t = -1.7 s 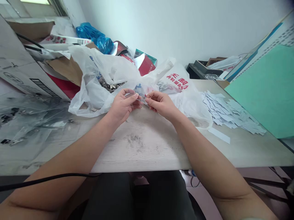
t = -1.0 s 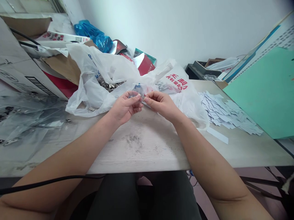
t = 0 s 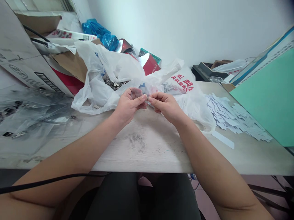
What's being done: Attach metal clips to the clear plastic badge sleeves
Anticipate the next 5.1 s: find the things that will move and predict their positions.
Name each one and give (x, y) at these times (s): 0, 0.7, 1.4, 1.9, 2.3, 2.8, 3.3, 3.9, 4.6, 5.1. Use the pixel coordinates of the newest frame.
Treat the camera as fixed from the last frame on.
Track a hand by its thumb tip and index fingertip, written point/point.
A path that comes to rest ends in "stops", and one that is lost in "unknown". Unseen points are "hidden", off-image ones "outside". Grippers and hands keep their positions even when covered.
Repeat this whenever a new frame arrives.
clear plastic badge sleeve: (139, 95) (137, 95) (138, 97) (144, 99) (143, 98) (142, 99) (142, 99) (140, 96) (42, 94) hidden
metal clip with clear strap: (148, 98) (147, 98) (148, 97) (157, 104) (155, 103) (153, 103) (154, 104) (153, 103) hidden hidden
left hand: (151, 96)/(139, 94) (149, 99)/(133, 82) (148, 100)/(137, 80) (148, 102)/(151, 98) (147, 102)/(149, 97) (145, 101)/(148, 96) (145, 101)/(148, 95) (143, 99)/(145, 93) (51, 89)/(45, 82) (101, 84)/(101, 86)
right hand: (146, 98)/(149, 103) (142, 97)/(148, 101) (148, 93)/(148, 91) (152, 86)/(149, 91) (149, 96)/(149, 94) (149, 97)/(147, 92) (148, 98)/(147, 86) (150, 96)/(149, 91) (171, 91)/(176, 85) (175, 89)/(172, 91)

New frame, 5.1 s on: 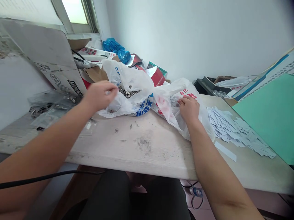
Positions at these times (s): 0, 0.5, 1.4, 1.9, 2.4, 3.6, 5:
clear plastic badge sleeve: hidden (187, 95) (154, 118) (149, 147) (149, 147) (149, 147) (149, 115)
metal clip with clear strap: hidden hidden (150, 104) (156, 105) (156, 107) (158, 105) (159, 108)
left hand: (120, 92)/(118, 94) (133, 96)/(131, 94) (153, 101)/(150, 106) (153, 108)/(154, 109) (157, 109)/(155, 109) (155, 102)/(149, 112) (159, 111)/(153, 109)
right hand: (180, 101)/(177, 102) (192, 93)/(185, 95) (156, 111)/(158, 115) (156, 103)/(158, 102) (158, 108)/(157, 110) (158, 106)/(160, 109) (160, 110)/(163, 113)

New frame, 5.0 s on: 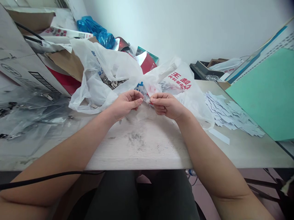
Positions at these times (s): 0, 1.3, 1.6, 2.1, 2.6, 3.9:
right hand: (149, 100)/(153, 103) (147, 104)/(150, 99) (146, 105)/(150, 100) (146, 104)/(149, 101) (148, 95)/(148, 98) (169, 89)/(169, 93)

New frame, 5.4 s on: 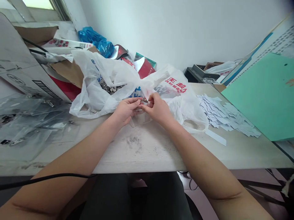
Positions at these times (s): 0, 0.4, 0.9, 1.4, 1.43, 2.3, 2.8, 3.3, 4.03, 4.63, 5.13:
clear plastic badge sleeve: (140, 117) (144, 115) (142, 116) (141, 117) (141, 117) (137, 102) (138, 102) (138, 101) (138, 102) (68, 83) hidden
metal clip with clear strap: (145, 101) (144, 101) (144, 99) (143, 102) (143, 102) (150, 94) (146, 101) (149, 107) (149, 109) (77, 89) hidden
left hand: (143, 100)/(142, 100) (143, 101)/(141, 97) (140, 101)/(142, 101) (142, 106)/(142, 103) (142, 106)/(142, 103) (144, 99)/(142, 100) (143, 100)/(144, 97) (141, 102)/(147, 101) (138, 101)/(146, 100) (80, 86)/(72, 80) (46, 66)/(49, 64)
right hand: (141, 106)/(146, 102) (141, 104)/(140, 102) (145, 101)/(147, 103) (143, 106)/(143, 108) (143, 106)/(143, 108) (151, 94)/(152, 97) (142, 96)/(146, 103) (144, 88)/(146, 101) (141, 100)/(144, 101) (164, 89)/(164, 89) (167, 96)/(168, 91)

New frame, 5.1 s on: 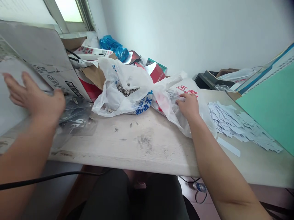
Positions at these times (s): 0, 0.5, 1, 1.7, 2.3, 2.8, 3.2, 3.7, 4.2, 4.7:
clear plastic badge sleeve: hidden (189, 89) (162, 101) (152, 113) (149, 106) (151, 102) (153, 104) stops
metal clip with clear strap: hidden hidden (145, 93) (158, 101) (159, 106) (157, 108) (157, 108) (162, 114) (161, 114) (157, 113)
left hand: (86, 71)/(85, 69) (129, 97)/(126, 96) (140, 82)/(133, 84) (159, 107)/(159, 99) (155, 107)/(155, 98) (151, 108)/(153, 96) (156, 110)/(159, 100) (158, 115)/(164, 100) (155, 114)/(160, 91) (156, 117)/(161, 90)
right hand: (178, 101)/(179, 96) (196, 87)/(193, 85) (168, 93)/(171, 93) (155, 100)/(158, 100) (159, 109)/(161, 110) (151, 109)/(159, 111) (153, 110)/(161, 112) (151, 107)/(159, 110) (151, 104)/(157, 109) (153, 100)/(155, 109)

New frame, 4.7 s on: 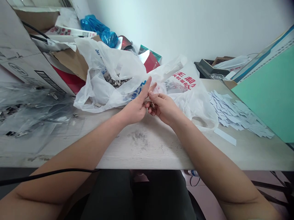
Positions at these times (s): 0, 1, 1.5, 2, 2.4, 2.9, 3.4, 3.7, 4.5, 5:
clear plastic badge sleeve: (147, 98) (148, 96) (149, 96) (149, 96) (147, 96) (147, 96) (147, 96) (147, 96) (104, 87) hidden
metal clip with clear strap: (152, 106) (156, 105) (157, 102) (157, 102) (157, 101) (156, 101) (156, 101) (154, 101) (113, 89) hidden
left hand: (151, 110)/(155, 79) (148, 111)/(163, 85) (150, 104)/(154, 81) (149, 100)/(153, 86) (150, 101)/(152, 84) (149, 99)/(153, 89) (148, 99)/(153, 88) (148, 99)/(153, 88) (122, 85)/(119, 77) (39, 76)/(8, 67)
right hand: (146, 90)/(149, 101) (146, 91)/(155, 100) (152, 94)/(158, 97) (153, 80)/(157, 95) (151, 94)/(161, 97) (149, 92)/(159, 95) (150, 92)/(159, 97) (149, 92)/(159, 95) (174, 87)/(178, 83) (174, 91)/(180, 83)

